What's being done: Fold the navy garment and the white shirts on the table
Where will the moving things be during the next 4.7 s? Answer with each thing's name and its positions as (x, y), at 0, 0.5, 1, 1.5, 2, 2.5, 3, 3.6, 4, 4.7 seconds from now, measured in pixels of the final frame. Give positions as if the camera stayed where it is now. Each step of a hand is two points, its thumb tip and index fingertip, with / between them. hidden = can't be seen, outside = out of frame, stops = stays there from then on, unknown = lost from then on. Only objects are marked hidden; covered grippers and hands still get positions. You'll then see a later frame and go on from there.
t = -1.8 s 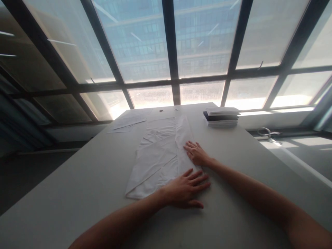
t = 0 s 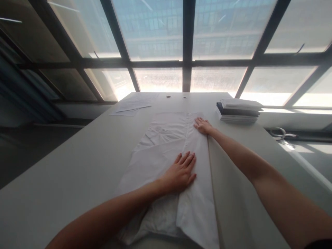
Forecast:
left hand: (197, 175)/(198, 159) (198, 179)/(199, 162) (198, 178)/(197, 160) (192, 167)/(191, 152) (188, 165)/(191, 152) (191, 161)/(191, 148) (187, 156)/(189, 146) (187, 158)/(189, 148) (188, 157)/(189, 147) (153, 141)/(151, 134)
right hand: (195, 124)/(195, 119) (196, 116)/(200, 113) (194, 121)/(193, 117) (195, 138)/(192, 132) (193, 195)/(187, 172) outside/(174, 228) (193, 168)/(188, 153) (194, 122)/(195, 118) (199, 118)/(199, 117) (191, 145)/(187, 137)

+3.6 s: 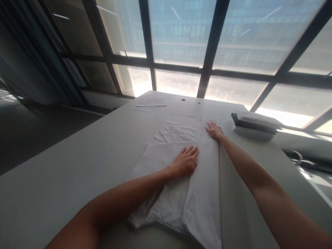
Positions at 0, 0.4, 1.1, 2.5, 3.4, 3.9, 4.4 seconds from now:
white shirt: (180, 160) (180, 160) (178, 162) (185, 164) (191, 165) stops
left hand: (197, 161)/(200, 151) (198, 160)/(200, 150) (166, 138)/(164, 132) (165, 148)/(169, 139) (184, 168)/(188, 159) (183, 170)/(188, 161) (187, 167)/(190, 159)
right hand: (206, 128)/(208, 124) (212, 125)/(211, 124) (202, 149)/(198, 141) (201, 148)/(198, 140) (201, 146)/(198, 140) (194, 116)/(194, 118) (196, 121)/(196, 120)

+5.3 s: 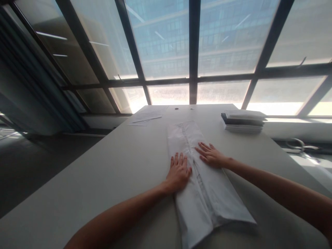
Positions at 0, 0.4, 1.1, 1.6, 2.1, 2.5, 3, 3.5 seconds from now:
white shirt: (196, 168) (205, 161) (204, 159) (205, 156) (202, 155) (203, 155) (204, 155) (200, 156)
left hand: (191, 168)/(186, 157) (207, 167)/(209, 160) (180, 152)/(176, 145) (153, 146)/(150, 145) (149, 146)/(148, 147) (196, 164)/(200, 154) (169, 145)/(170, 138) (170, 152)/(171, 145)
right hand: (200, 156)/(195, 148) (207, 148)/(200, 144) (208, 166)/(201, 153) (211, 153)/(210, 154) (210, 152)/(208, 152) (195, 162)/(192, 151) (193, 169)/(188, 160) (208, 158)/(203, 151)

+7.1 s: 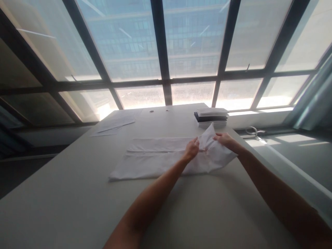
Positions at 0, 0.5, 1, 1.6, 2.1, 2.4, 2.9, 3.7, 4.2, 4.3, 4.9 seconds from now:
white shirt: (174, 158) (164, 157) stops
left hand: (198, 141)/(200, 138) (190, 139)/(194, 140) (190, 146)/(191, 143) (189, 147)/(189, 140) (189, 144)/(187, 134) (205, 164)/(203, 153) (206, 176)/(204, 159) (218, 191)/(221, 172) (216, 199)/(223, 184) (211, 181)/(218, 175) (184, 150)/(185, 146)
right hand: (213, 138)/(210, 138) (189, 139)/(188, 141) (195, 141)/(193, 137) (198, 167)/(196, 152) (204, 174)/(196, 160) (201, 153)/(195, 146) (195, 138)/(194, 134) (189, 143)/(185, 137) (183, 142)/(182, 137) (185, 139)/(183, 136) (196, 136)/(193, 133)

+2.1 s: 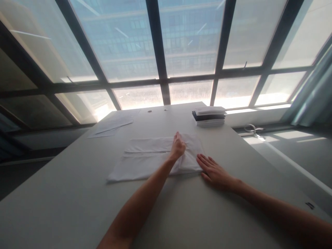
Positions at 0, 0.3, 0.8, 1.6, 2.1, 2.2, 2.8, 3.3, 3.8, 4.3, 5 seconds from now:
white shirt: (160, 158) (161, 157) (161, 157) (161, 157) (161, 157) (161, 157) (161, 157) (161, 157) (160, 160) (157, 160) (174, 157)
left hand: (187, 143)/(185, 133) (203, 163)/(201, 152) (204, 175)/(202, 158) (217, 190)/(220, 170) (214, 198)/(221, 182) (209, 180)/(216, 173) (183, 149)/(183, 145) (154, 150)/(152, 144) (127, 154)/(123, 157) (129, 153)/(133, 149) (172, 150)/(170, 154)
right hand: (203, 173)/(195, 159) (199, 152)/(193, 145) (193, 137)/(192, 133) (188, 142)/(183, 136) (182, 141)/(181, 136) (184, 138)/(182, 135) (194, 135)/(191, 132) (180, 145)/(181, 140) stops

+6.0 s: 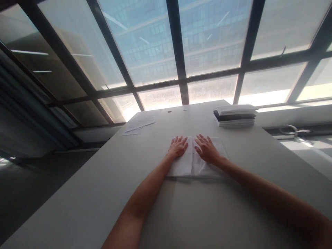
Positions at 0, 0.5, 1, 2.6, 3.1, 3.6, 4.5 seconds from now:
white shirt: (196, 157) (196, 157) (199, 158) (187, 156) (180, 154) (179, 154) (181, 156)
left hand: (187, 143)/(187, 137) (189, 141)/(187, 137) (199, 150)/(197, 143) (184, 134)/(196, 136) (173, 133)/(184, 137) (176, 143)/(180, 143) (184, 141)/(186, 134)
right hand: (195, 148)/(192, 141) (178, 203)/(170, 180) (223, 145)/(220, 143) unknown

